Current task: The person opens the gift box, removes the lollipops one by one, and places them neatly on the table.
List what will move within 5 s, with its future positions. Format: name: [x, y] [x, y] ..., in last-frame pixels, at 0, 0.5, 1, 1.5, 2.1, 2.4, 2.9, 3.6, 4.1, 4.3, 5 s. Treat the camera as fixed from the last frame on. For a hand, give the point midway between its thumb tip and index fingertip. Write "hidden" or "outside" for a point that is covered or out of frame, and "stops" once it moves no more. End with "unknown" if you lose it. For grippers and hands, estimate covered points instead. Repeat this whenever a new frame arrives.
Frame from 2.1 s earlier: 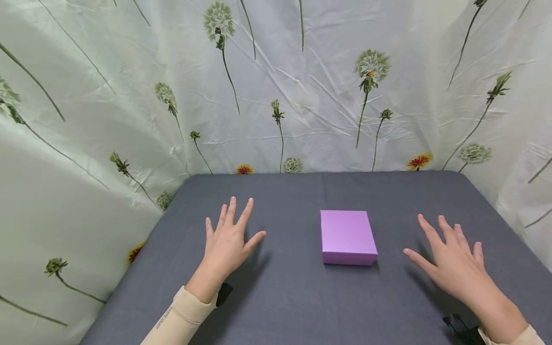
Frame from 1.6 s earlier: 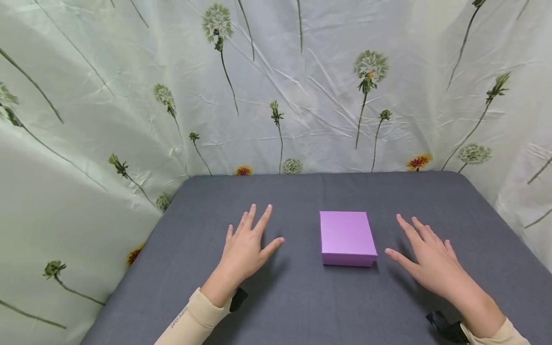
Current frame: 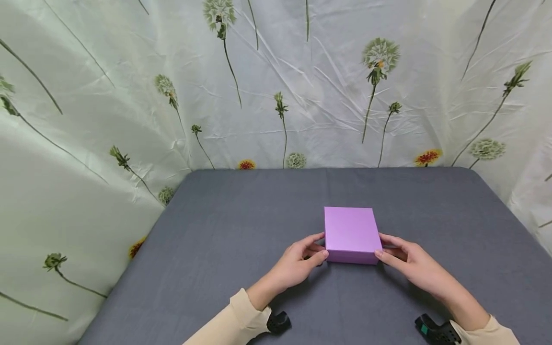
purple gift box lid: [352, 232] [352, 232] [352, 231] [352, 231] [352, 229] [352, 229] [353, 228] [352, 226] [353, 224] [353, 223] [342, 224]
left hand: [326, 245] [325, 245] [325, 243] [325, 243] [325, 241] [325, 241] [324, 241] [324, 240] [323, 238] [323, 239] [310, 240]
right hand: [374, 246] [375, 246] [375, 245] [376, 245] [376, 242] [376, 243] [377, 241] [377, 237] [379, 236] [379, 235] [367, 240]

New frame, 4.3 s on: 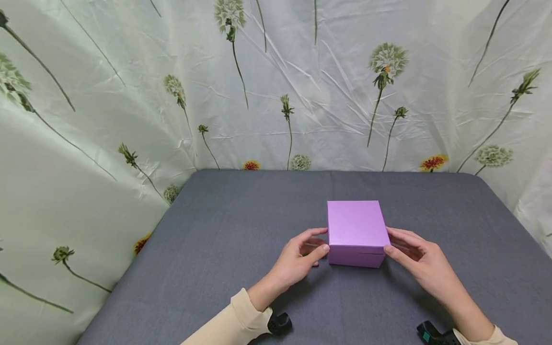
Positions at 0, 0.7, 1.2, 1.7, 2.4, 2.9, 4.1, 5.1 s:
purple gift box lid: [357, 226] [346, 227] [323, 226] [295, 222] [265, 212] [260, 214] [249, 228] [248, 233]
left hand: [327, 241] [314, 242] [292, 241] [265, 234] [236, 226] [233, 225] [226, 239] [223, 242]
right hand: [383, 238] [371, 243] [348, 241] [321, 236] [293, 230] [285, 229] [269, 239] [266, 243]

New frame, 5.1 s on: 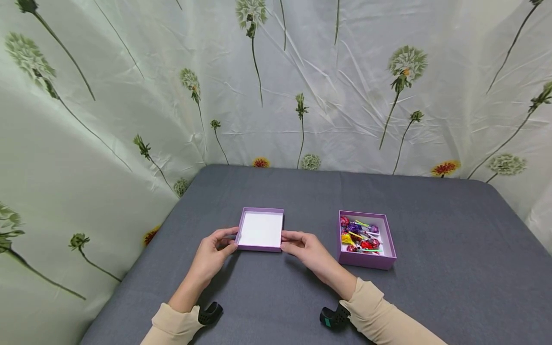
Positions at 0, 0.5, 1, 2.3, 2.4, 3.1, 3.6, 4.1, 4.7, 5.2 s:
left hand: [234, 238] [234, 240] [231, 233] [296, 226] [302, 228] [333, 234] [341, 238] stops
right hand: [278, 240] [277, 241] [283, 239] [367, 213] [371, 214] [387, 224] [383, 231] [378, 237] stops

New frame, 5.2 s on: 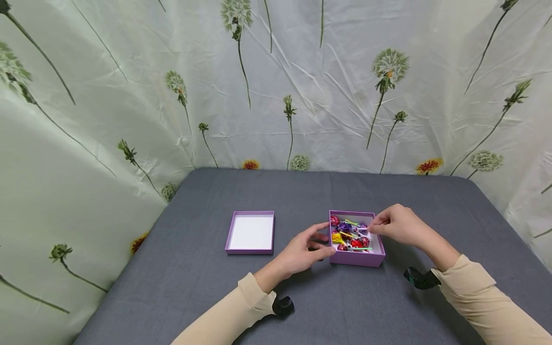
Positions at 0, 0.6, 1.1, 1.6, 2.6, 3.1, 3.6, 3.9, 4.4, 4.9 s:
dark purple lollipop with white stick: [346, 227] [347, 227] [351, 221] [356, 218] [379, 210] [388, 212] [397, 221] [399, 224] stops
right hand: [368, 233] [371, 230] [375, 226] [380, 223] [403, 218] [413, 226] [422, 234] [421, 241] [412, 248] [407, 251]

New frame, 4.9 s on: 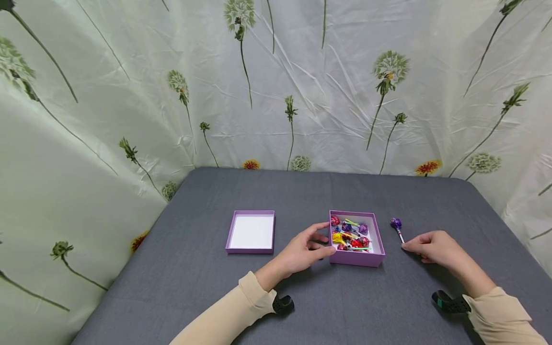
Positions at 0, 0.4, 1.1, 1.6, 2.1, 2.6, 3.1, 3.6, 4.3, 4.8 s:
right hand: [406, 251] [406, 251] [406, 249] [403, 238] [386, 224] [365, 220] [351, 221] [345, 223] [343, 226] [351, 224]

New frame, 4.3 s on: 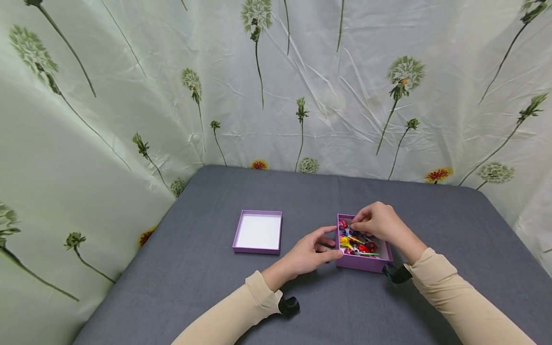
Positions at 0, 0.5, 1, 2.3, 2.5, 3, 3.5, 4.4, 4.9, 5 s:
light purple lollipop with yellow stick: [371, 234] [370, 234] [370, 233] [369, 229] [369, 227] [373, 224] [377, 222] [392, 218] [404, 222] [406, 223]
right hand: [352, 229] [360, 228] [369, 227] [383, 224] [385, 224] [394, 227] [398, 228] [415, 229] [427, 234] [429, 236]

